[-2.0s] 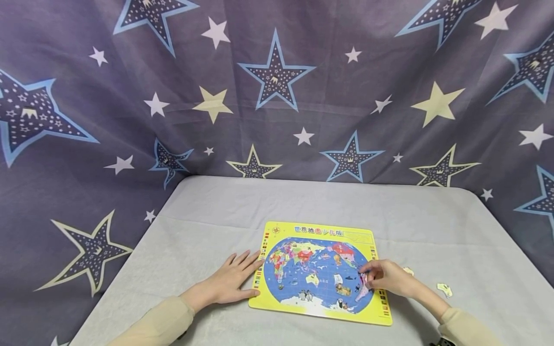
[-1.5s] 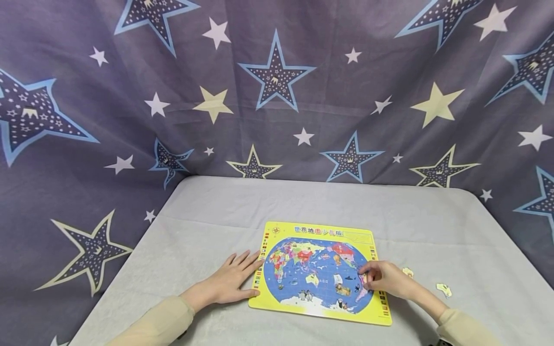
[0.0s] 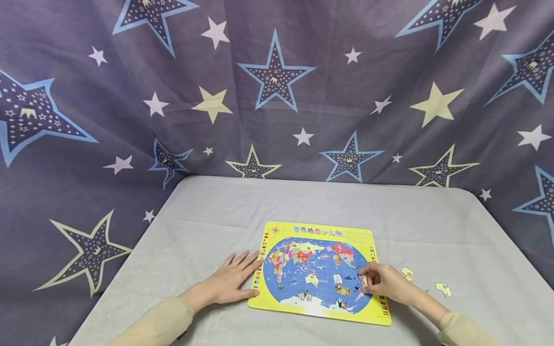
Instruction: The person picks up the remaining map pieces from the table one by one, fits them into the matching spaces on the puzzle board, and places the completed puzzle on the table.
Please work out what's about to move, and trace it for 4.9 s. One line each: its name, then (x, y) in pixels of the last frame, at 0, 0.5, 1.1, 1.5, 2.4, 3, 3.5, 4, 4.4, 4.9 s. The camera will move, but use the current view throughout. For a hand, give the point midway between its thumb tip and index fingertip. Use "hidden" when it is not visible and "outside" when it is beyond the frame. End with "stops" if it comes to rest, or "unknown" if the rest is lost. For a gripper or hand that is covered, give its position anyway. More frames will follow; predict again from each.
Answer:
right hand: (352, 281) (352, 283) (356, 275) (354, 272) (355, 273) (354, 275) (352, 279) (354, 277) (363, 273) (377, 267)

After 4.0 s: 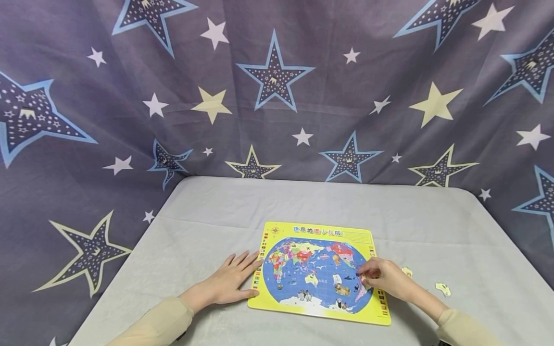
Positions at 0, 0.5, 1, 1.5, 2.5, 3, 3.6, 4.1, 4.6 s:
right hand: (353, 277) (363, 273) (377, 267) (390, 263) (399, 271) stops

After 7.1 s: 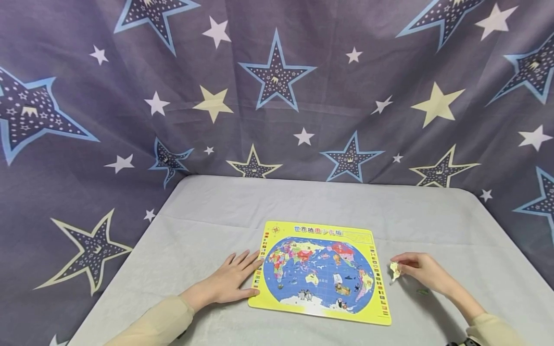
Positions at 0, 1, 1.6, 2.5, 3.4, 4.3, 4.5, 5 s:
pale yellow map puzzle piece: (395, 270) (378, 271) (373, 274) (369, 278) stops
right hand: (387, 263) (371, 263) (368, 267) (364, 272) (360, 278) (360, 280) (361, 280) (363, 276)

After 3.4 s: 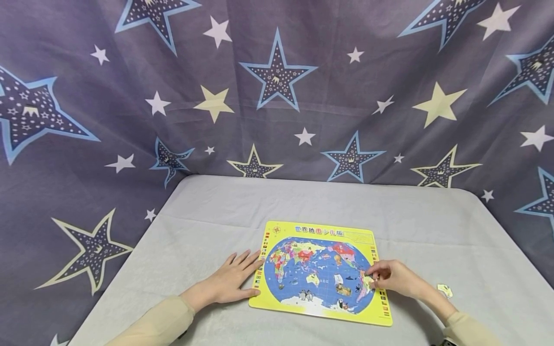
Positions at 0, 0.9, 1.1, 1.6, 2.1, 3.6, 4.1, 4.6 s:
right hand: (361, 279) (361, 280) (362, 281) (364, 277) (371, 274) (406, 276) (414, 285) (415, 288)

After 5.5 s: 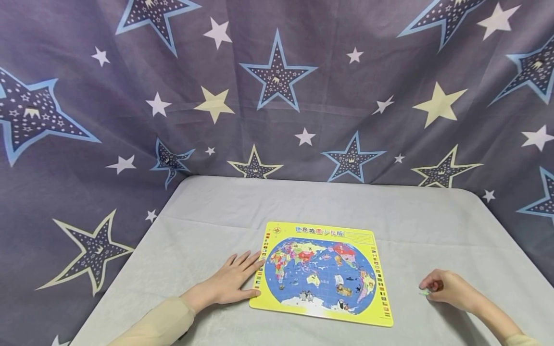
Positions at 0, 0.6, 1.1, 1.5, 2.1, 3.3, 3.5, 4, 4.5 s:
small green map puzzle piece: (425, 292) (425, 293) (424, 293) (424, 292) (423, 293) (422, 291) (418, 289) (411, 285) (400, 280)
right hand: (417, 292) (417, 293) (418, 293) (417, 293) (418, 293) (413, 291) (410, 289) (403, 285) (393, 279)

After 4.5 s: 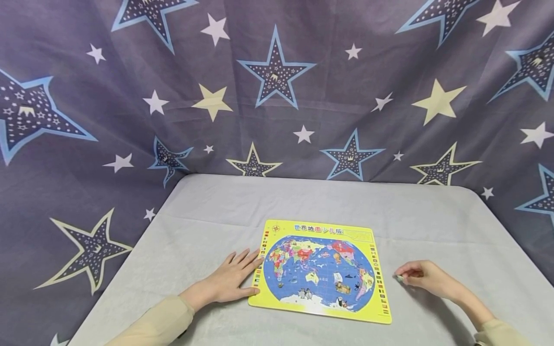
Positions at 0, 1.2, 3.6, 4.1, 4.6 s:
small green map puzzle piece: (399, 278) (372, 266) (350, 260) stops
right hand: (392, 276) (365, 266) (342, 259) stops

